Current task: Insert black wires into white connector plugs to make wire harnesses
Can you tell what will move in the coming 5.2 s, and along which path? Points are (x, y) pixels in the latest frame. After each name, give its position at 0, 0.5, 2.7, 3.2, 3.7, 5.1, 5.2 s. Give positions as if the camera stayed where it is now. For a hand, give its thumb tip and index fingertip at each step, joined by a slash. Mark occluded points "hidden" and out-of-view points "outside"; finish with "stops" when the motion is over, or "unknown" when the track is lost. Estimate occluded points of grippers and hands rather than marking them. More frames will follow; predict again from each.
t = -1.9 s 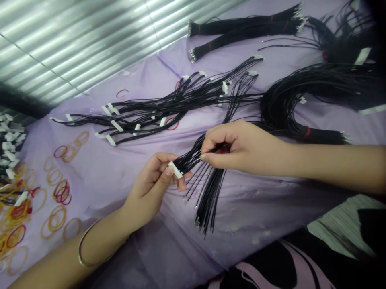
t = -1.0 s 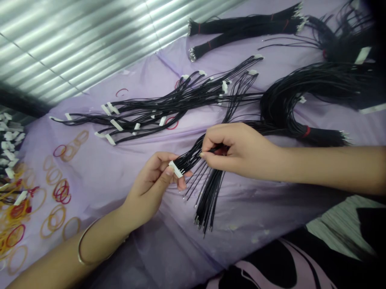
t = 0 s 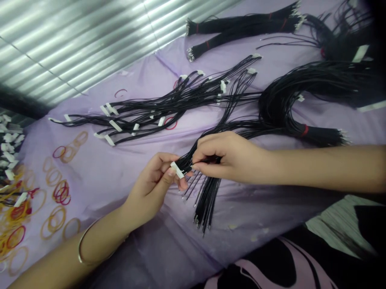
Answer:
black wire harness with white plugs: (221, 123) (220, 125) hidden (202, 145) (215, 125) outside outside

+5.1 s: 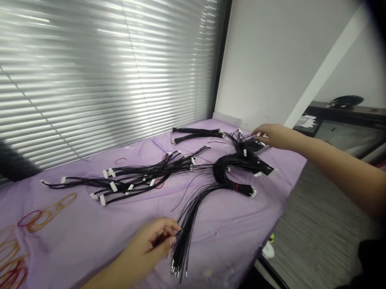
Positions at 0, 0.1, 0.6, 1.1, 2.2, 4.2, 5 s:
long curved bundle of black wires with red band: (221, 168) (221, 168) (214, 176) (200, 156) stops
black wire harness with white plugs: hidden hidden hidden hidden hidden (161, 162) (207, 131)
left hand: (174, 236)/(178, 232) (174, 236)/(178, 232) (172, 244)/(180, 236) (164, 216)/(169, 214) (170, 228)/(170, 227) (167, 226)/(167, 222) (172, 222)/(171, 224)
right hand: (254, 135)/(252, 136) (244, 142)/(240, 138) (217, 181)/(213, 162) (200, 181)/(196, 176) (186, 203)/(182, 202) (172, 182)/(168, 182) (197, 124)/(201, 128)

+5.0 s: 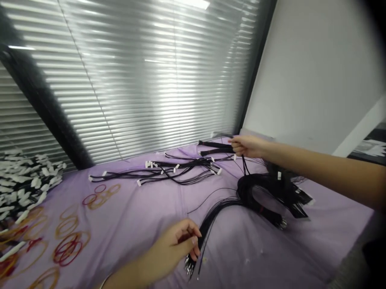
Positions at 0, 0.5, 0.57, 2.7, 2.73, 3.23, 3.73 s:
long curved bundle of black wires with red band: (245, 187) (245, 187) (245, 187) (245, 187) (245, 187) (227, 179) (252, 185)
black wire harness with white plugs: (241, 149) (257, 127) (246, 144) (201, 157) (201, 158) (221, 162) (221, 162)
right hand: (227, 140)/(232, 144) (253, 115)/(253, 125) (242, 131)/(245, 140) (193, 152)/(196, 152) (195, 156)/(197, 155) (225, 191)/(221, 175) (261, 207)/(255, 210)

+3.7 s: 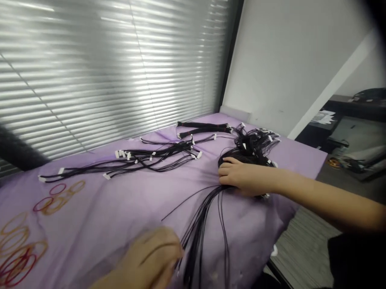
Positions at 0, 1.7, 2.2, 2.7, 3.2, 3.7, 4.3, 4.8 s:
black wire harness with white plugs: hidden (182, 185) (178, 178) (177, 166) (178, 193) (180, 185) (189, 186) (205, 186)

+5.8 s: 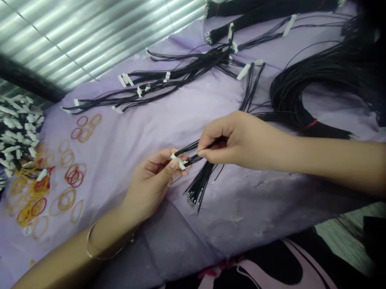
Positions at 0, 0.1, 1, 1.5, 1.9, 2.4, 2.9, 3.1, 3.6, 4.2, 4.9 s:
left hand: (180, 161)/(181, 152) (181, 162)/(181, 152) (183, 162)/(182, 153) (184, 163)/(184, 154) (185, 166)/(190, 160) (185, 165)/(190, 157) stops
right hand: (205, 153)/(203, 159) (205, 154)/(203, 159) (205, 155)/(208, 162) (203, 155)/(206, 163) (198, 165)/(198, 170) (195, 167)/(193, 170) (204, 156)/(200, 158) (202, 161)/(204, 160) (201, 161)/(201, 160) (201, 161)/(200, 160) (198, 162)/(196, 162)

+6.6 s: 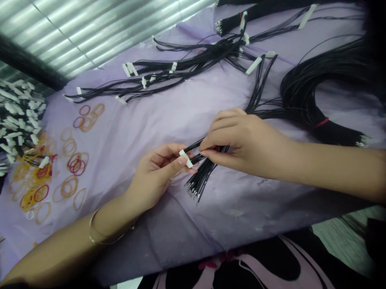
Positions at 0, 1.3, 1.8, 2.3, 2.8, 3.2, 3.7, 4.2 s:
small bunch of black wires with metal tips: hidden hidden hidden hidden hidden hidden (198, 186) (192, 156)
left hand: (188, 159)/(190, 151) (191, 160)/(191, 154) (191, 160)/(192, 153) (194, 158)/(192, 154) (180, 147)/(178, 142) (184, 150)/(182, 143) (185, 154)/(186, 146) (188, 157)/(187, 149)
right hand: (206, 152)/(204, 155) (198, 157)/(198, 157) (200, 158)/(199, 160) (196, 156)/(196, 161) (205, 159)/(204, 160) (215, 186)/(215, 185) (207, 174)/(208, 176) (209, 155)/(205, 157)

